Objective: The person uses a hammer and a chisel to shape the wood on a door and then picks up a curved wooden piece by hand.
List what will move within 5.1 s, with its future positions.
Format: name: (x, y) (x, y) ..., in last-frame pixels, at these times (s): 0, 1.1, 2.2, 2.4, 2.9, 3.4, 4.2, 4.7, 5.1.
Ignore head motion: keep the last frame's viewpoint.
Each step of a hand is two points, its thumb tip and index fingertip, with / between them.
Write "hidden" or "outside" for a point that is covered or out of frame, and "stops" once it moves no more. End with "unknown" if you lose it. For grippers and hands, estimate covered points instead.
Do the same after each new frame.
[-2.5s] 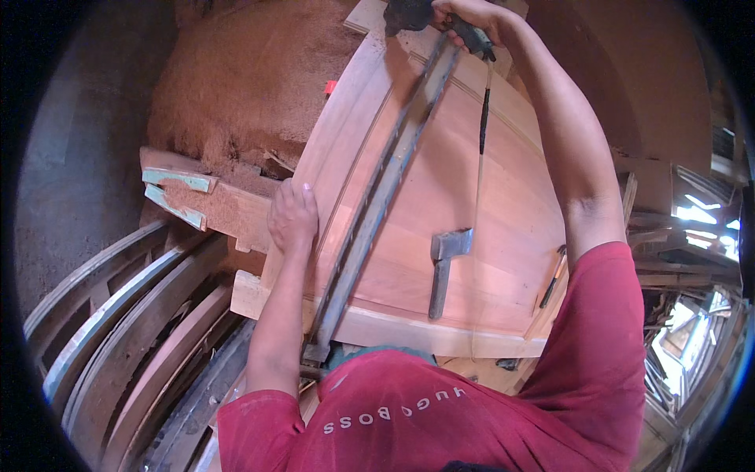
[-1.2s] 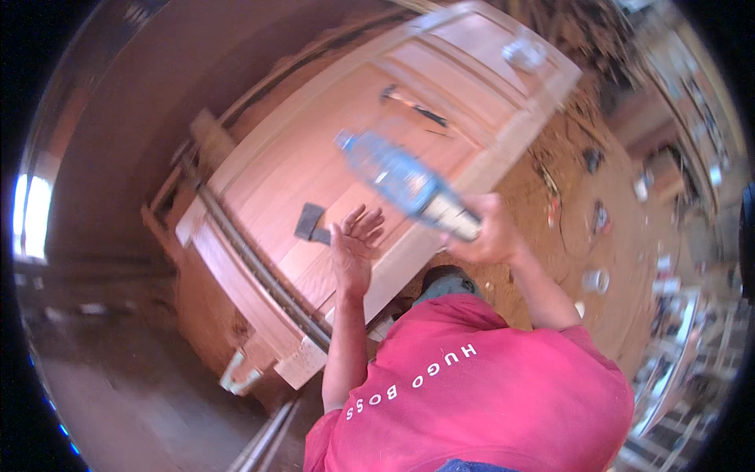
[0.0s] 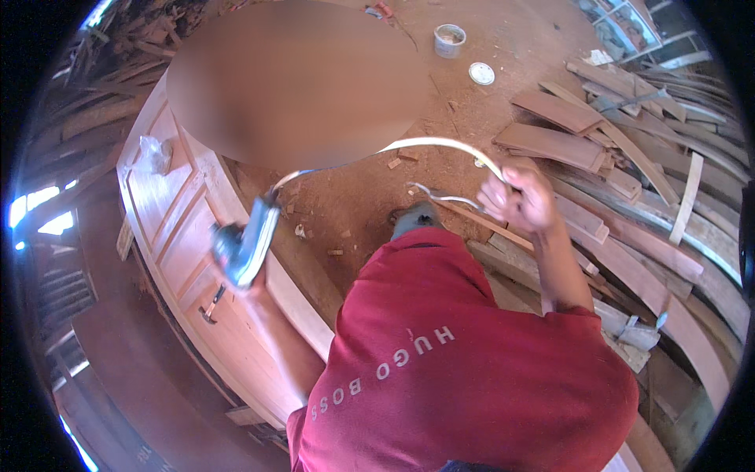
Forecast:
corded electric drill: (248, 245) (452, 119) hidden hidden hidden hidden hidden hidden hidden
bunch of wooden pegs: hidden hidden hidden hidden hidden hidden (154, 157) (137, 149) (141, 208)
left hand: (214, 249)/(223, 233) (329, 304)/(330, 305) (319, 323)/(316, 325) (318, 315)/(311, 318) (329, 291)/(330, 308) (344, 255)/(350, 267) (334, 244)/(340, 252) (291, 243)/(297, 244) (156, 229)/(158, 233)
right hand: (503, 168)/(495, 202) (469, 93)/(468, 95) (305, 189)/(301, 189) (226, 188)/(224, 189) (149, 156)/(147, 157) (170, 163)/(169, 162) (152, 156)/(152, 154) (132, 145)/(134, 150) (134, 205)/(138, 213)

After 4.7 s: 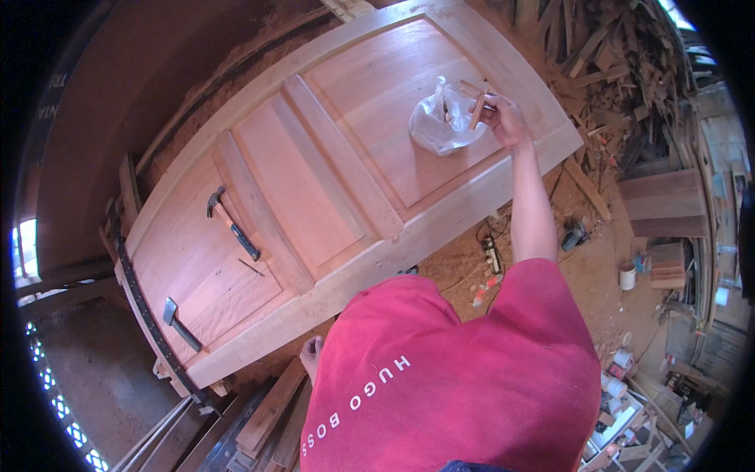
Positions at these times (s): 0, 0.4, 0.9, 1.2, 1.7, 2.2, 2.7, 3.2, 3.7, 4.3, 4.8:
claw hammer with orange and black handle: (232, 224) (232, 224) (232, 224) (232, 224) (232, 224) (232, 224) (232, 224) (235, 236) (161, 321) (136, 385) (141, 380)
bunch of wooden pegs: (478, 106) (358, 191) (278, 299) (255, 362) (244, 423) hidden hidden hidden hidden hidden hidden
wooden peg: hidden hidden hidden hidden (213, 426) (192, 428) (174, 409) (169, 394) stops
left hand: (318, 339)/(317, 337) (318, 244)/(313, 222) (244, 304)/(244, 291) (245, 360)/(248, 346) (230, 418)/(227, 409) (204, 416)/(206, 412) (186, 405)/(188, 403) (179, 385)/(180, 384) (177, 383)/(179, 383) (181, 390)/(182, 392) (198, 414)/(196, 409)
right hand: (488, 97)/(477, 97) (366, 170)/(351, 171) (278, 296)/(269, 296) (244, 361)/(242, 357) (223, 401)/(223, 399) (228, 260)/(230, 250) (282, 205)/(294, 193) (233, 236)/(237, 241) (174, 331)/(175, 323) (161, 392)/(158, 389) (164, 388)/(162, 386)

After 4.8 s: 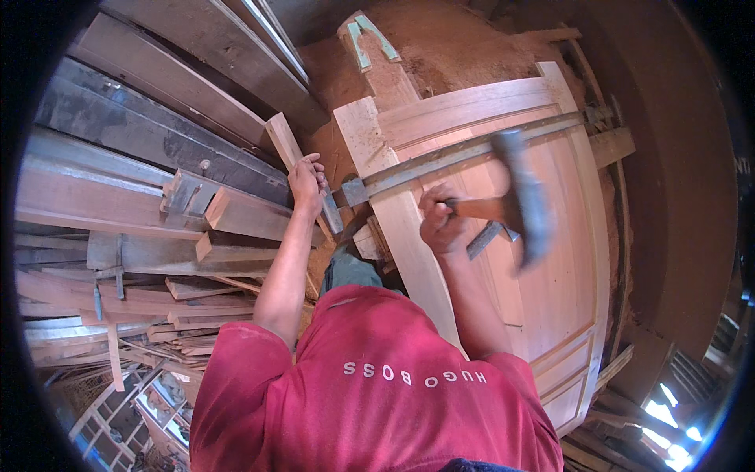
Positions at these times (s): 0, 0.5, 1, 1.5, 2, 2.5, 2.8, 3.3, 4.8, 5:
claw hammer with orange and black handle: (495, 208) (405, 169) (408, 165) (480, 192) (517, 196) (569, 173) (576, 152) (586, 122) (580, 113) (617, 116)
bunch of wooden pegs: hidden (315, 183) (317, 178) (360, 146) (457, 134) hidden hidden hidden (541, 72) (537, 69)
wooden peg: hidden hidden hidden hidden (474, 113) (551, 87) (557, 90) (561, 95) stops
left hand: (309, 161)/(318, 156) (309, 162)/(315, 156) (310, 167)/(311, 155) (351, 137)/(362, 124) (473, 111)/(475, 111) (553, 87)/(549, 84) (560, 92)/(556, 88) (560, 96)/(559, 91) (545, 74)/(542, 68) (541, 71)/(538, 66)
right hand: (427, 194)/(428, 183) (421, 196)/(426, 195) (415, 199)/(420, 201) (458, 232)/(451, 241) (490, 227)/(480, 233) (543, 194)/(534, 200) (551, 172)/(544, 179) (566, 143)/(560, 149) (569, 136)/(568, 143) (590, 128)/(585, 131)

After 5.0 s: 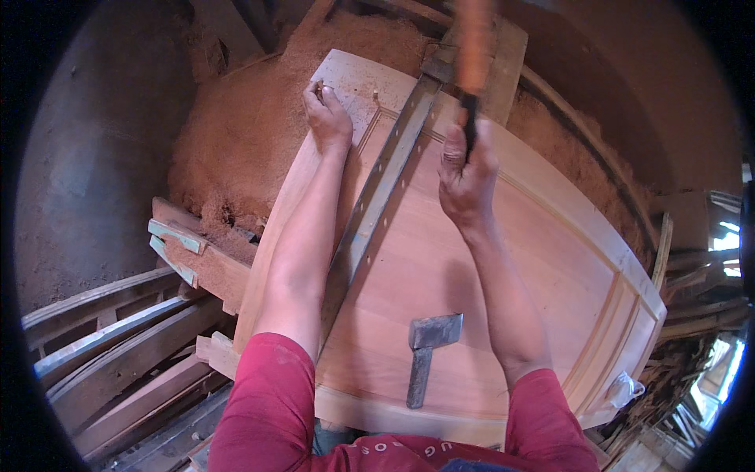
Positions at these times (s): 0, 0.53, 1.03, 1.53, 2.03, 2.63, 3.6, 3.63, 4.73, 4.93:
claw hammer with orange and black handle: (472, 65) (416, 116) (429, 74) (417, 110) (436, 96) (416, 121) (450, 167) (458, 173) (477, 233) (467, 211)
bunch of wooden pegs: (319, 91) (330, 88) (320, 91) (325, 91) (339, 87) (336, 88) (329, 90) (329, 88) (333, 82) hidden
left hand: (325, 88)/(319, 83) (332, 85)/(322, 81) (333, 84)/(323, 82) (337, 83)/(327, 80) (353, 79)/(345, 77) (351, 79)/(338, 75) (348, 80)/(320, 72) (349, 80)/(323, 73) (348, 78)/(343, 75) (354, 78)/(347, 73)
right hand: (445, 130)/(445, 132) (426, 156)/(434, 156) (434, 146)/(442, 144) (428, 158)/(435, 155) (440, 160)/(444, 163) (427, 179)/(429, 186) (451, 223)/(451, 225) (457, 231)/(457, 233) (467, 287)/(463, 287) (460, 269)/(457, 269)

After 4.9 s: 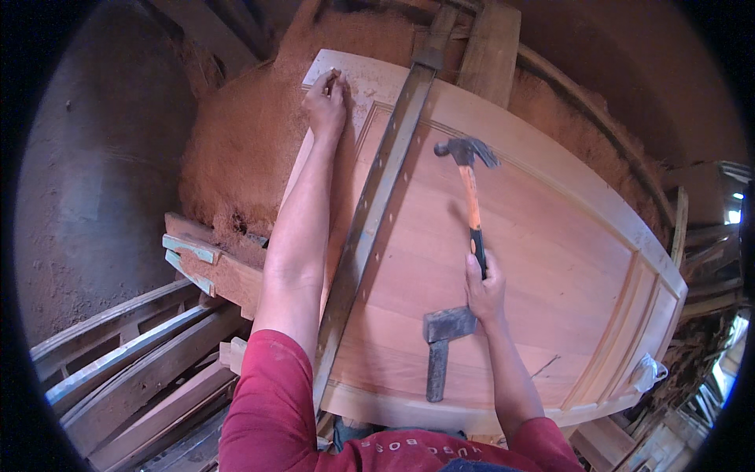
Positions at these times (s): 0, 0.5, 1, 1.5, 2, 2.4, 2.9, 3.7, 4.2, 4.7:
claw hammer with orange and black handle: (472, 198) (398, 74) (382, 66) (385, 65) (424, 35) (403, 53) (376, 79) (377, 93) (384, 86) (481, 250)
wooden peg: (336, 76) (342, 74) (346, 74) (343, 81) (343, 81) (346, 81) (347, 84) (354, 89) (354, 89) hidden
left hand: (341, 77)/(334, 72) (347, 78)/(339, 69) (347, 82)/(342, 73) (346, 84)/(342, 75) (346, 86)/(341, 79) (347, 86)/(342, 80) (349, 83)/(343, 79) (328, 98)/(348, 99) (330, 98)/(350, 100) (213, 224)/(222, 217)
right hand: (469, 258)/(467, 258) (414, 148)/(420, 148) (396, 126)/(408, 129) (406, 114)/(421, 122) (399, 117)/(415, 113) (400, 120)/(413, 116) (402, 127)/(414, 131) (402, 141)/(418, 153) (405, 132)/(419, 141) (475, 311)/(471, 311)

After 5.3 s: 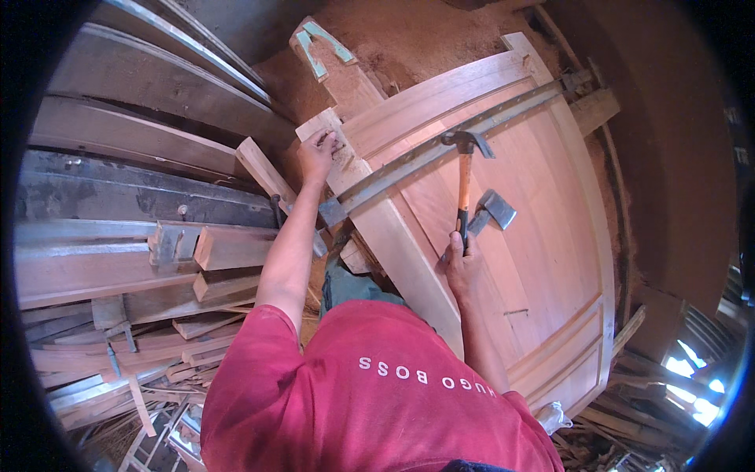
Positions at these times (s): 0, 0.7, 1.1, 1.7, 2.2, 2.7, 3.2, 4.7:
claw hammer with orange and black handle: (464, 183) (415, 148) (428, 146) (363, 162) (368, 167) (386, 166) (502, 235) (496, 272)
long metal bar clamp: (439, 147) (439, 147) (439, 147) (439, 147) (439, 147) (439, 147) (459, 166) (429, 139)
left hand: (332, 135)/(332, 130) (319, 166)/(315, 156) (310, 182)/(309, 179) (311, 181)/(309, 181) (310, 184)/(309, 184) (291, 177)/(295, 173) (298, 199)/(297, 202) (272, 219)/(262, 215)
right hand: (455, 233)/(450, 242) (388, 209)/(396, 202) (388, 197)/(395, 191) (379, 205)/(389, 205) (380, 206)/(391, 206) (401, 210)/(410, 205) (486, 267)/(486, 276) (477, 297)/(490, 298)

